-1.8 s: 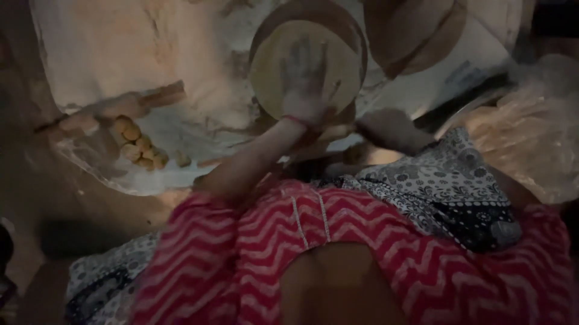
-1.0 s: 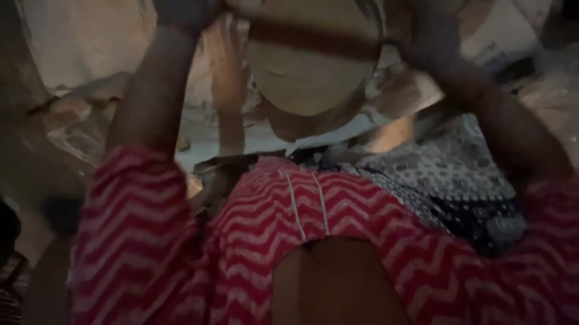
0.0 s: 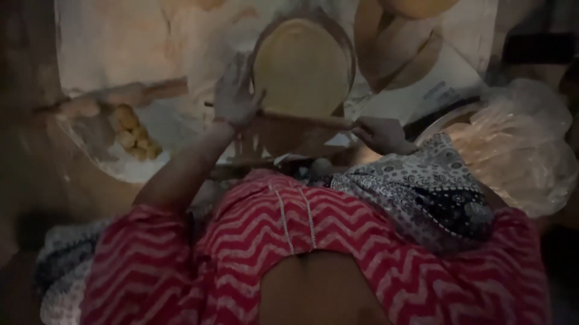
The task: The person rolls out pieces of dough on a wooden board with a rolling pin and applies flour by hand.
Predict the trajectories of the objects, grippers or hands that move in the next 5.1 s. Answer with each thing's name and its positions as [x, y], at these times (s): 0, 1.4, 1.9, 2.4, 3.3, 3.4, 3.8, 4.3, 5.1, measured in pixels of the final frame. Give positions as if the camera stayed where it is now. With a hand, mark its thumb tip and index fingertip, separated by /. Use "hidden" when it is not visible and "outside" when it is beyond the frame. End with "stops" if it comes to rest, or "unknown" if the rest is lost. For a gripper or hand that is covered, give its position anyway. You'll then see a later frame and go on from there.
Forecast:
round flat dough sheet: [300, 70] outside outside outside stops
left hand: [266, 88]/[251, 52] [305, 47]/[301, 11] [309, 44]/[310, 8] [296, 36]/outside [141, 94]/[136, 83] [137, 92]/[130, 87] [139, 80]/[131, 76] [217, 60]/[209, 51] [185, 63]/[176, 51]
right hand: [355, 131]/[359, 124] outside outside outside [304, 46]/[285, 23] [307, 49]/[287, 26] [309, 45]/[299, 24] [169, 87]/[157, 60] [150, 67]/[140, 45]

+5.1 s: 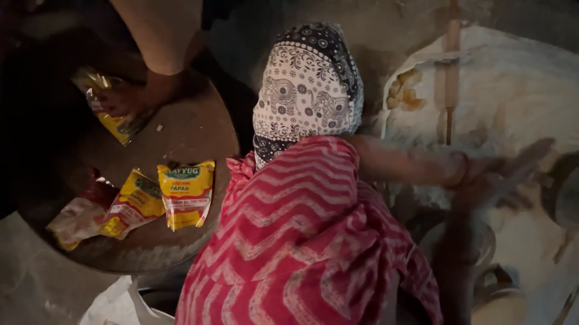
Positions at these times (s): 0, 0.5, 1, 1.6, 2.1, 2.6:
thin wooden rolling pin: [404, 251] [404, 251] [404, 251] [404, 251] [404, 251] [380, 245]
left hand: [481, 168]/[487, 158] [474, 156]/[482, 145] [434, 123]/[441, 112] [428, 143]/[436, 134] [440, 166]/[458, 161] [436, 193]/[439, 176]
right hand: [505, 159]/[516, 146] [539, 157]/[548, 141] [527, 171]/[526, 160] [558, 176]/[565, 159] [460, 316]/[457, 311] [418, 302]/[419, 297]

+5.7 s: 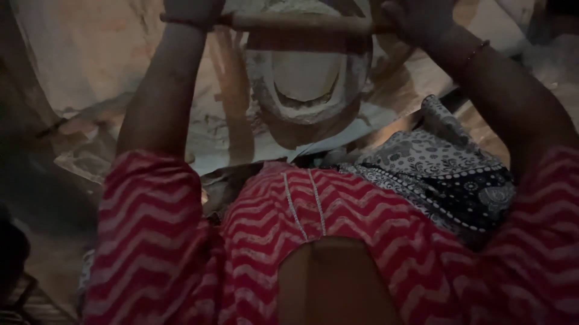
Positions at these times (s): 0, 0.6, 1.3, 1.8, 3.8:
thin wooden rolling pin: hidden [303, 59] [304, 147] [292, 155] [294, 97]
yellow dough piece: hidden [305, 58] [308, 63] [305, 101] [299, 59]

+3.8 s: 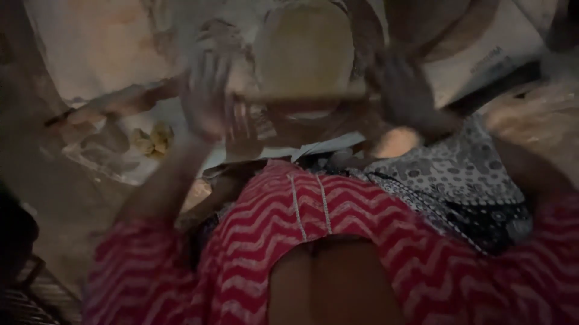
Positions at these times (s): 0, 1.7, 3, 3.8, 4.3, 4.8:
thin wooden rolling pin: [299, 94] [288, 87] [292, 95] [297, 162] [299, 137] [296, 136]
yellow dough piece: [303, 56] [307, 70] [307, 83] [294, 75] [311, 93] [306, 82]
left hand: [229, 92]/[223, 60] [221, 71]/[203, 29] unknown

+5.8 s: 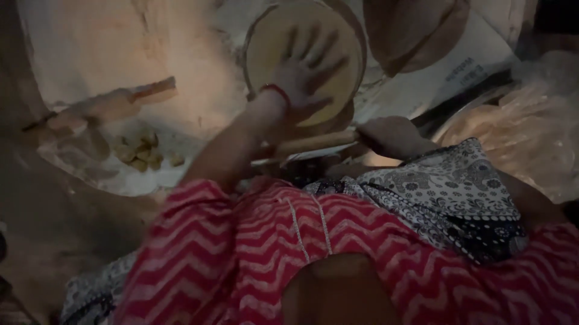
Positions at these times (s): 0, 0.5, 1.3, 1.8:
thin wooden rolling pin: [309, 144] [301, 72] [299, 136] [299, 136]
yellow dough piece: [304, 63] [294, 74] [315, 58] [260, 60]
left hand: [324, 95]/[337, 55] [248, 41]/outside [296, 70]/[293, 52] [268, 43]/[251, 16]
right hand: [361, 139]/[357, 131] [372, 66]/[380, 60] [341, 66]/[330, 69] [309, 69]/[296, 47]

